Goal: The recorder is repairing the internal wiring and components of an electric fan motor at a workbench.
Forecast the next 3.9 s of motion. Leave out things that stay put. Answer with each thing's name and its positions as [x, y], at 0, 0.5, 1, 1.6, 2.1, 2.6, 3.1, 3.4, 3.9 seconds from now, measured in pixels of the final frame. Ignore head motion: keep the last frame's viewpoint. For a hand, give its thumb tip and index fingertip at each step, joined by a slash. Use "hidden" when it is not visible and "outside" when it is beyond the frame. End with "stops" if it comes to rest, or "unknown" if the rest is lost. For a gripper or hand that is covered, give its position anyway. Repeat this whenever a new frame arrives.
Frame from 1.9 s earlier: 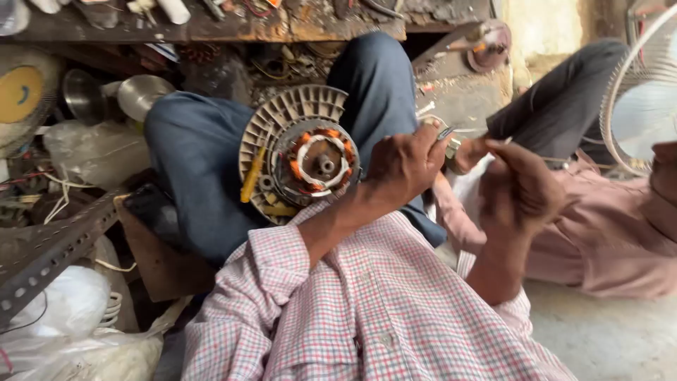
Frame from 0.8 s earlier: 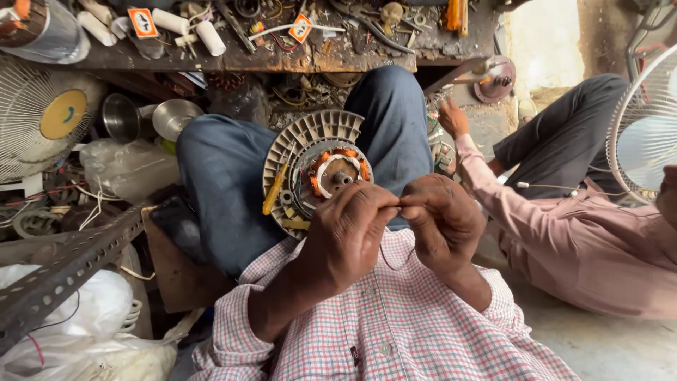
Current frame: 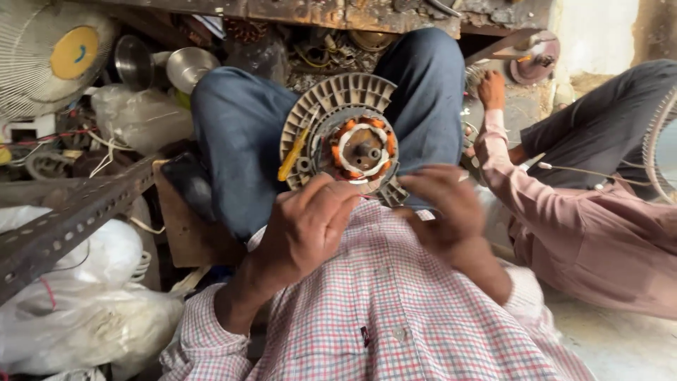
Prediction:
copper-wound motor stator with shaft: [362, 149] [362, 149] [362, 149] [379, 144] [379, 140] [375, 163] [373, 168] [376, 168] [376, 152]
thin red wire: [376, 194] [371, 194] [355, 194] [364, 170] [377, 160] hidden hidden hidden hidden
left hand: [356, 196]/[355, 185] [356, 203]/[363, 184] [329, 201]/[336, 187] [340, 193]/[339, 177] [357, 177]/[366, 161] [375, 96]/[363, 99] [372, 91]/[357, 95] [368, 118]/[360, 129] [367, 133]/[364, 118]
right hand: [387, 207]/[405, 178] [373, 192]/[385, 189] [361, 214]/[372, 209] [384, 162]/[396, 136] [371, 164]/[368, 134] [371, 129]/[365, 132] [365, 127]/[359, 122] [367, 144]/[364, 128] [367, 125]/[363, 112]

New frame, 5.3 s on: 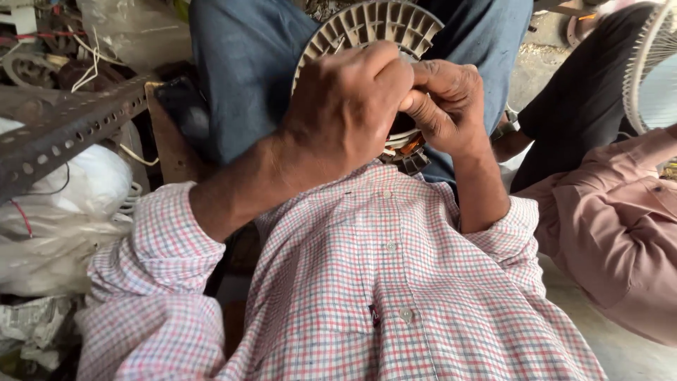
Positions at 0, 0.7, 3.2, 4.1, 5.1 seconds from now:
copper-wound motor stator with shaft: [403, 132] [396, 113] [399, 112] [390, 120] [397, 134]
thin red wire: hidden hidden hidden [362, 75] [404, 177]
left hand: [405, 74]/[386, 89] [421, 17]/[412, 10] unknown
right hand: [398, 98]/[391, 75] [383, 163]/[412, 89] [386, 163]/[413, 127] [379, 164]/[395, 146] [397, 181]/[418, 170]

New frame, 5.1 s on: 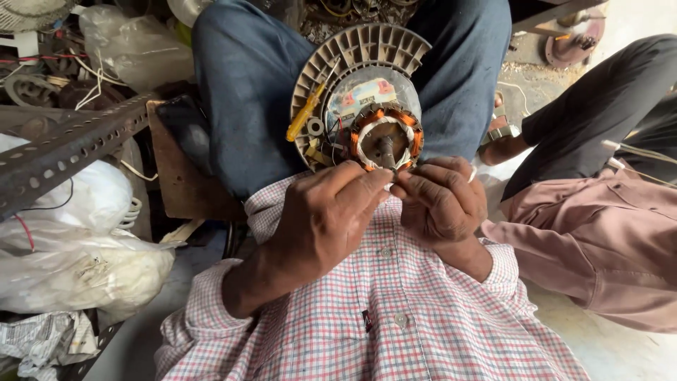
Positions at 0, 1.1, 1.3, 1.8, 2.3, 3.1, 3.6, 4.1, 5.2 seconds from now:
copper-wound motor stator with shaft: [384, 140] [384, 140] [384, 140] [384, 140] [385, 159] stops
thin red wire: [390, 182] [367, 176] [375, 180] [341, 199] [336, 139] [356, 59] [360, 77] [382, 77] hidden
left hand: [382, 190]/[383, 165] [349, 177]/[338, 165] [351, 195]/[343, 186] [337, 241]/[332, 235] [308, 165]/[291, 158] [334, 63]/[323, 63] [355, 65]/[336, 69] [377, 58]/[375, 53] [383, 50]/[379, 55]
right hand: [384, 186]/[404, 175] [389, 178]/[403, 188] [398, 174]/[411, 188] [412, 178]/[421, 177] [389, 123]/[373, 120] [388, 107]/[370, 106] [383, 105]/[367, 107] [386, 99]/[369, 103] [392, 102]/[376, 105]

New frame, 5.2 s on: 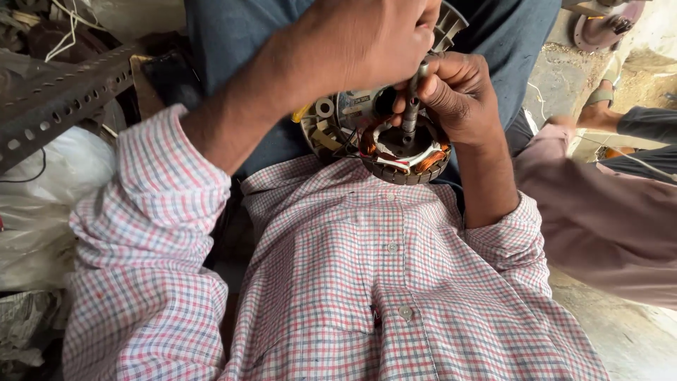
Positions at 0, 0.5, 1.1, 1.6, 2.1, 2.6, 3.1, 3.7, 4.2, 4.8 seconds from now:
copper-wound motor stator with shaft: [406, 146] [405, 144] [405, 144] [405, 144] [405, 144] [406, 141] [397, 119] [401, 114] [408, 111] [412, 111]
thin red wire: hidden [419, 53] [420, 49] [419, 53] [419, 50] [430, 24] [453, 18] outside [434, 10] [426, 30]
yellow-handled screwdriver: [301, 111] [301, 111] [301, 111] [301, 111] [301, 111] [321, 78] [311, 83] [389, 136] [403, 124] [417, 118]
left hand: [422, 19]/[417, 26] [413, 27]/[411, 38] [417, 21]/[405, 38] [414, 34]/[409, 46] [412, 24]/[404, 41] [329, 88]/[310, 73] [288, 119]/[285, 95] [379, 167]/[370, 136] [389, 164]/[378, 136] [395, 165]/[395, 138]
right hand: [427, 83]/[406, 85] [428, 80]/[407, 80] [432, 76]/[411, 72] [432, 79]/[409, 75] [429, 77]/[409, 59] [437, 75]/[421, 57] [440, 71]/[428, 44] [433, 42]/outside [439, 21]/[429, 14] [433, 31]/[420, 28]

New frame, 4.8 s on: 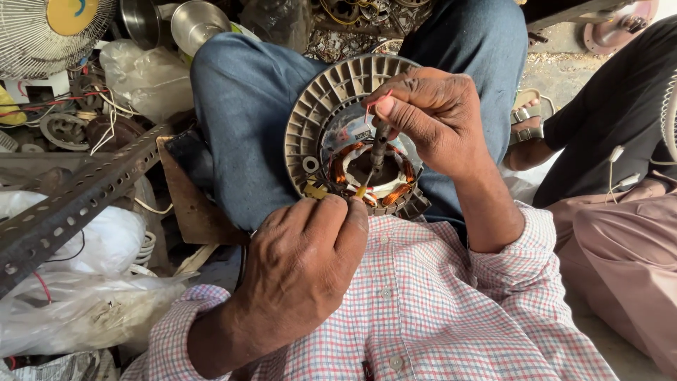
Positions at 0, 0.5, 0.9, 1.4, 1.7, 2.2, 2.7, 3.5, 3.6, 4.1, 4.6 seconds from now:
thin red wire: [377, 99] [378, 93] [376, 111] [377, 118] [375, 125] [379, 130] [379, 132] [385, 107] [391, 110] [407, 102] [410, 93]
yellow-handled screwdriver: [362, 190] [372, 186] [369, 184] [365, 183] [356, 190] [353, 189] [338, 190] [350, 195] [352, 194] [355, 195] [369, 190]
left hand: [356, 227]/[354, 203] [368, 229]/[369, 211] [362, 207]/[355, 201] [346, 207]/[344, 203] [339, 220]/[347, 194] [343, 224]/[349, 201] [324, 202]/[327, 187] [344, 227]/[345, 205] [345, 227]/[347, 206] [351, 225]/[351, 207] [369, 223]/[367, 211]
right hand: [382, 101]/[372, 98] [383, 96]/[373, 90] [383, 110]/[371, 108] [382, 117]/[372, 113] [380, 124]/[371, 117] [383, 127]/[374, 120] [381, 126]/[372, 121] [384, 104]/[391, 106] [385, 104]/[389, 103] [385, 100]/[386, 106] [388, 92]/[390, 100]

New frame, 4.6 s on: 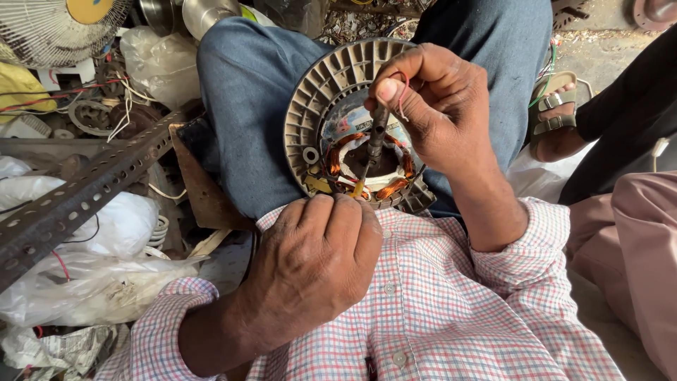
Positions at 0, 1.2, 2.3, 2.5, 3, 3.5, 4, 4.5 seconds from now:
copper-wound motor stator with shaft: [370, 167] [367, 162] [371, 157] [369, 159] [368, 158] [366, 158] [366, 159] [338, 143]
thin red wire: [406, 85] [403, 75] [406, 70] [405, 71] [406, 75] [398, 86] [400, 88] [369, 159]
yellow-handled screwdriver: [359, 187] [354, 177] [347, 180] [348, 180] [354, 182] [355, 181] [344, 176] [321, 175]
left hand: [360, 221]/[358, 209] [357, 208]/[341, 207] [347, 214]/[346, 196] [349, 212]/[348, 199] [356, 220]/[351, 208] [357, 221]/[353, 212] [330, 200]/[331, 186] [314, 200]/[313, 180]
right hand: [382, 84]/[385, 91] [382, 80]/[383, 83] [384, 73]/[385, 74] [382, 75]/[381, 77] [381, 79]/[380, 80] [374, 89]/[372, 90] [376, 93]/[374, 89] [345, 155]/[343, 133]

